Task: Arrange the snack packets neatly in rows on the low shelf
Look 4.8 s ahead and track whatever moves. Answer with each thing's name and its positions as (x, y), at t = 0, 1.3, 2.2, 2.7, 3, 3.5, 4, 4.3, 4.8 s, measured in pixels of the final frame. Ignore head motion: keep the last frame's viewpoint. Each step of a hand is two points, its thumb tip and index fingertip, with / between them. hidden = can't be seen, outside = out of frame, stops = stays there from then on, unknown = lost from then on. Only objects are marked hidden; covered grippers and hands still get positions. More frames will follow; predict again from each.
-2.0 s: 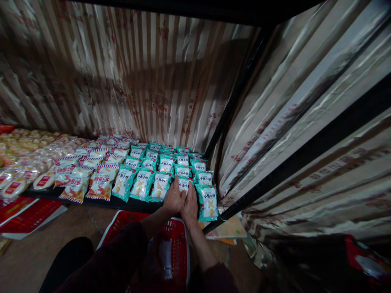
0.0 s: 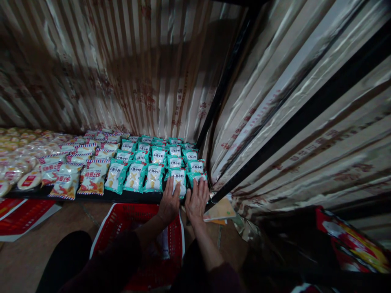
left hand: (176, 197)/(179, 183) (177, 186)/(170, 172) (164, 175)/(164, 165) (162, 178)/(163, 166) (162, 178)/(162, 166) (162, 177)/(162, 164) (162, 182)/(161, 169) (153, 183)/(151, 170) (139, 189)/(136, 176)
right hand: (189, 191)/(193, 179) (169, 160)/(170, 156) (167, 147)/(169, 144) (159, 142)/(159, 145) (160, 141)/(162, 145) (158, 139)/(159, 143) (157, 156)/(155, 149) (152, 165)/(150, 160) (139, 169)/(138, 161)

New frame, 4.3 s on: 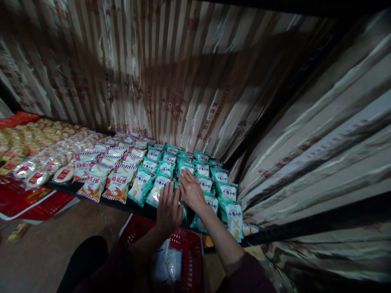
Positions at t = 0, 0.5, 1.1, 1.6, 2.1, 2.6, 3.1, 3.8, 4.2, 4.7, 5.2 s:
left hand: (179, 205)/(179, 190) (163, 208)/(162, 194) (164, 206)/(162, 191) (165, 206)/(162, 191) (162, 208)/(163, 194) (162, 209)/(163, 194) (163, 210)/(163, 195) (162, 209)/(162, 194) (148, 205)/(147, 191) (141, 200)/(141, 186) (143, 200)/(142, 186)
right hand: (180, 184)/(177, 176) (166, 185)/(165, 176) (166, 169)/(168, 167) (168, 177)/(169, 170) (175, 211)/(176, 199) (174, 208)/(177, 198) (175, 210)/(176, 196) (167, 208)/(166, 194) (150, 208)/(150, 192) (138, 199)/(140, 186) (137, 200)/(140, 187)

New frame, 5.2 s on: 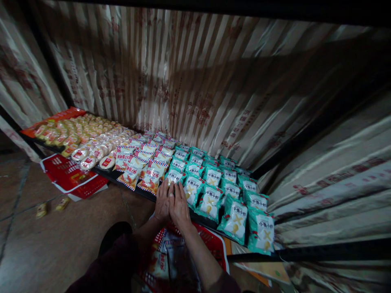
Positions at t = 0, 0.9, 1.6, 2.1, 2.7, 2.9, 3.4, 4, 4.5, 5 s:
left hand: (172, 195)/(172, 183) (176, 183)/(170, 170) (176, 181)/(171, 169) (176, 181)/(170, 169) (155, 185)/(155, 174) (154, 183)/(153, 172) (158, 183)/(156, 172) (160, 183)/(157, 171) (161, 183)/(156, 170) (162, 182)/(155, 169)
right hand: (171, 194)/(172, 183) (172, 205)/(173, 191) (175, 208)/(175, 197) (176, 206)/(175, 197) (162, 203)/(162, 190) (158, 199)/(158, 187) (161, 174)/(162, 165) (158, 161)/(159, 156) (159, 164)/(160, 159) (159, 166)/(159, 160)

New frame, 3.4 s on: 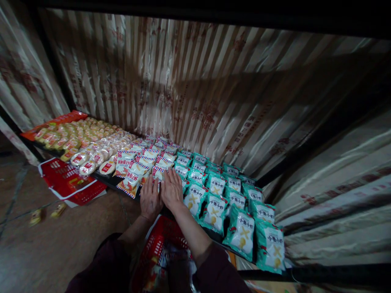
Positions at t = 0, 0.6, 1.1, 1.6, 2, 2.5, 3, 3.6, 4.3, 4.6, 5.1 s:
left hand: (160, 190)/(158, 179) (162, 191)/(159, 178) (163, 190)/(158, 177) (163, 189)/(157, 176) (161, 188)/(157, 175) (163, 184)/(161, 171) (164, 178)/(162, 166) (143, 178)/(137, 166) (146, 176)/(138, 166) (144, 176)/(136, 166) (176, 217)/(181, 203)
right hand: (164, 181)/(164, 171) (160, 168)/(161, 162) (161, 170)/(162, 165) (161, 172)/(161, 166) (161, 172)/(162, 164) (164, 159)/(167, 155) (172, 158)/(174, 153) (168, 205)/(170, 192) (178, 210)/(180, 197) (181, 212)/(184, 199) (208, 231)/(214, 217)

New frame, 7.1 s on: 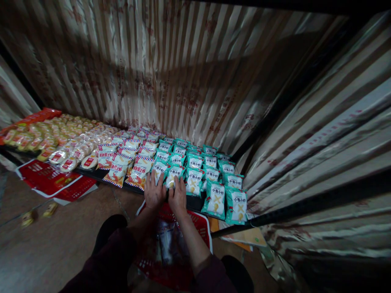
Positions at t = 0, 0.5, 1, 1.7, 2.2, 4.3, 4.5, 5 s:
teal and white snack packet: (215, 199) (215, 199) (215, 199) (215, 199) (215, 196) stops
left hand: (164, 184)/(163, 173) (166, 182)/(163, 171) (168, 187)/(167, 175) (186, 198)/(188, 186) (183, 193)/(182, 180) (215, 193)/(209, 184) (215, 188)/(207, 180) (216, 186)/(212, 182)
right hand: (173, 187)/(175, 177) (173, 185)/(174, 175) (186, 195)/(189, 181) (192, 199)/(194, 186) (205, 202)/(215, 193) (216, 203)/(229, 195) (217, 202)/(229, 194) (215, 201)/(227, 192)

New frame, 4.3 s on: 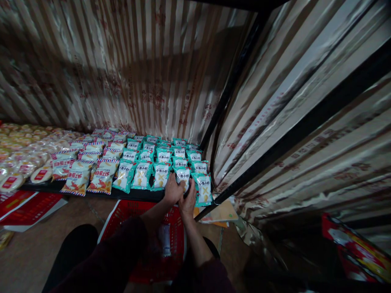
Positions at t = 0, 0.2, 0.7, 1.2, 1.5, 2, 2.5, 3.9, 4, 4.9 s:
left hand: (182, 181)/(177, 173) (181, 177)/(176, 171) (183, 174)/(180, 172) (182, 176)/(177, 173) (181, 179)/(175, 172) (181, 189)/(179, 179) (179, 191)/(177, 180) (172, 186)/(173, 176) (171, 187)/(172, 175) (166, 188)/(167, 176)
right hand: (183, 190)/(193, 180) (184, 189)/(194, 179) (182, 188)/(192, 178) (182, 188)/(191, 178) (183, 189)/(191, 178) (182, 187)/(190, 177) (181, 189)/(189, 178) (178, 182)/(190, 173) (178, 183)/(189, 173) (177, 187)/(186, 175)

